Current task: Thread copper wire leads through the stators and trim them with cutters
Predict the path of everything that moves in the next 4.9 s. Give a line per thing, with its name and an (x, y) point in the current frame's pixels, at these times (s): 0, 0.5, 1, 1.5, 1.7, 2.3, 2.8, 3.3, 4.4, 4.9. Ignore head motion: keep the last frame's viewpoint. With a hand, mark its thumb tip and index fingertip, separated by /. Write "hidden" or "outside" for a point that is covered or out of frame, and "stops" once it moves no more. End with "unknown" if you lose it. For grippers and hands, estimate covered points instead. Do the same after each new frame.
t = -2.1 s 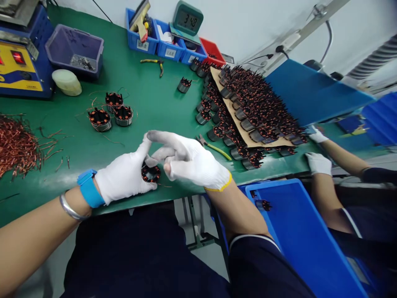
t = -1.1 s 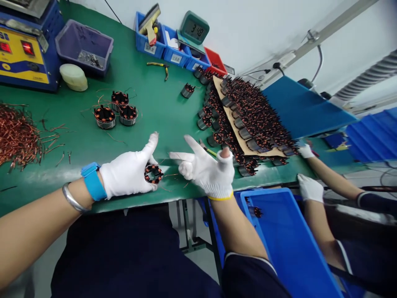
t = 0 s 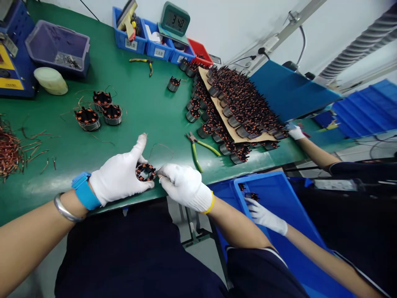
copper-wound stator: (146, 172) (150, 164) (162, 176) (157, 176) (155, 178) (148, 177) (142, 170) (141, 168) (141, 168) (143, 153)
left hand: (153, 181)/(144, 133) (151, 176)/(156, 153) (142, 165)/(135, 161) (151, 206)/(152, 189) (145, 178)/(131, 173) (148, 180)/(131, 182) (139, 174)/(151, 142) (147, 178)/(143, 129) (147, 178)/(146, 134) (148, 170)/(151, 148)
right hand: (161, 177)/(160, 176) (169, 170)/(167, 173) (179, 171)/(180, 178) (172, 174)/(171, 178) (173, 173)/(170, 176) (166, 170)/(163, 172) (175, 182)/(182, 163) (158, 143)/(153, 129) (155, 169)/(154, 168) (160, 160)/(158, 161)

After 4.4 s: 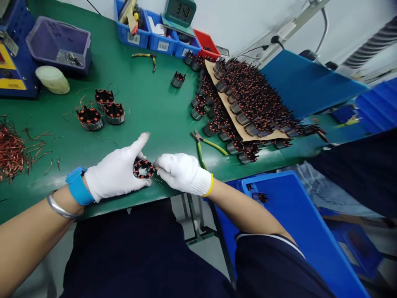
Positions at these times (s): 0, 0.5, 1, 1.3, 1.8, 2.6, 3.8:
copper-wound stator: (143, 169) (146, 154) (146, 163) (145, 153) (144, 157) (147, 173) (143, 165)
left hand: (150, 179)/(149, 133) (150, 173)/(154, 148) (136, 144)/(134, 158) (151, 176)/(150, 149) (149, 157)/(152, 157) (147, 181)/(153, 158) (142, 158)/(138, 158)
right hand: (158, 170)/(158, 168) (164, 161)/(161, 162) (164, 161)/(164, 166) (161, 159)/(163, 164) (159, 156)/(162, 160) (159, 171)/(153, 164) (147, 175)/(144, 167)

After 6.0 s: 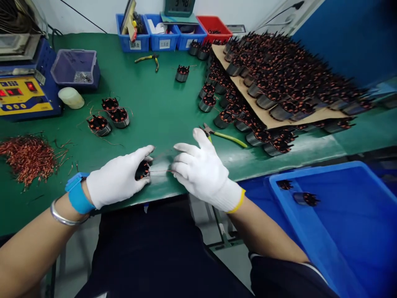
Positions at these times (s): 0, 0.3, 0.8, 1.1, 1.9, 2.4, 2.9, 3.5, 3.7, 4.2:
copper-wound stator: (143, 170) (143, 166) (133, 164) (130, 163) (131, 160) (132, 159) (133, 160) (123, 161) (118, 167) (118, 167)
green-handled cutters: (217, 137) (217, 137) (217, 137) (214, 142) (222, 139) (173, 181) (170, 172) (177, 166) (186, 162) (181, 180)
left hand: (147, 176)/(152, 147) (151, 169)/(151, 150) (140, 170)/(143, 153) (137, 165)/(140, 158) (145, 159)/(140, 153) (145, 158)/(141, 151) (145, 158)/(141, 151) (132, 162)/(126, 142) (99, 143)/(97, 123) (136, 162)/(134, 165)
right hand: (175, 170)/(169, 171) (159, 168)/(155, 171) (163, 153)/(152, 154) (210, 166)/(221, 132) (214, 150)/(219, 125) (162, 186)/(155, 169) (164, 181)/(155, 168) (167, 172)/(160, 158) (178, 162)/(171, 150) (175, 188)/(162, 169)

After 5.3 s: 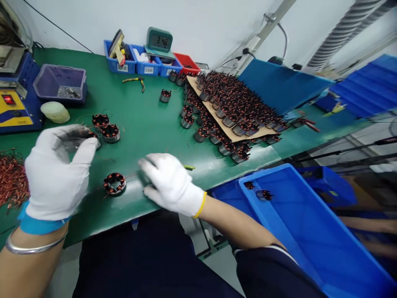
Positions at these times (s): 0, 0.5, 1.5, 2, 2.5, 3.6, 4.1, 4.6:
copper-wound stator: (114, 184) (155, 125) (173, 120) stops
green-handled cutters: (186, 168) (166, 176) (233, 174) (207, 166) (188, 160) (185, 153) stops
copper-wound stator: (110, 132) (110, 132) (110, 132) (110, 132) (110, 132) (41, 123) (128, 172) (126, 173)
left hand: (94, 140)/(82, 124) (94, 134)/(84, 125) (202, 175)/(199, 151) (156, 172)/(139, 149) (86, 155)/(85, 142) (28, 116)/(57, 107) (132, 159)/(128, 167) (92, 130)/(90, 105)
right hand: (146, 187)/(140, 165) (150, 133)/(155, 129) (229, 161)/(226, 156) unknown

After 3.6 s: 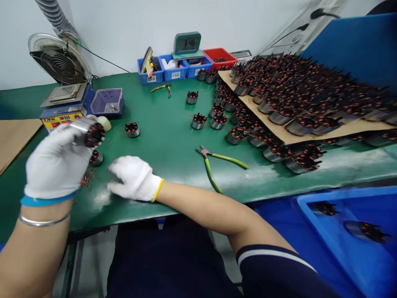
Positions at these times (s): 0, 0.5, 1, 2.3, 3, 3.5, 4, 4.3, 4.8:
copper-wound stator: (89, 133) (152, 173) (150, 174) (150, 172) (148, 172) (148, 175) (149, 175) stops
left hand: (82, 130)/(97, 122) (153, 161)/(150, 168) (122, 136)/(122, 117) (159, 182)/(153, 165) (156, 173)/(155, 169) (156, 181)/(155, 170) (157, 180)/(156, 172) (157, 180)/(155, 172) (155, 176)/(155, 175)
right hand: (110, 184)/(112, 169) (149, 186)/(147, 161) (156, 187)/(151, 154) (159, 168)/(159, 168) (163, 162)/(162, 162) (169, 173)/(160, 176) (165, 184)/(160, 183) (158, 170)/(164, 178) (158, 170)/(165, 176)

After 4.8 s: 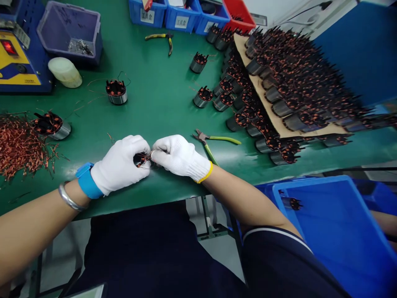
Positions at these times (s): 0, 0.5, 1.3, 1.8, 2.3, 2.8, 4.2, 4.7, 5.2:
copper-wound stator: (141, 159) (137, 155) (133, 160) (138, 154) (146, 171) (144, 159) (139, 159) (143, 165) (142, 158)
left hand: (147, 161)/(147, 160) (151, 155)/(149, 159) (139, 171)/(135, 154) (124, 126)/(147, 153) (146, 177)/(141, 152) (156, 173)/(143, 140) (148, 172)/(137, 143) (145, 152)/(152, 163) (150, 168)/(146, 140)
right hand: (151, 153)/(159, 161) (150, 169)/(157, 173) (144, 160)/(151, 167) (150, 155)/(158, 165) (161, 158)/(165, 166) (159, 151)/(156, 158) (154, 159)/(153, 159) (155, 164)/(156, 165) (157, 156)/(158, 160)

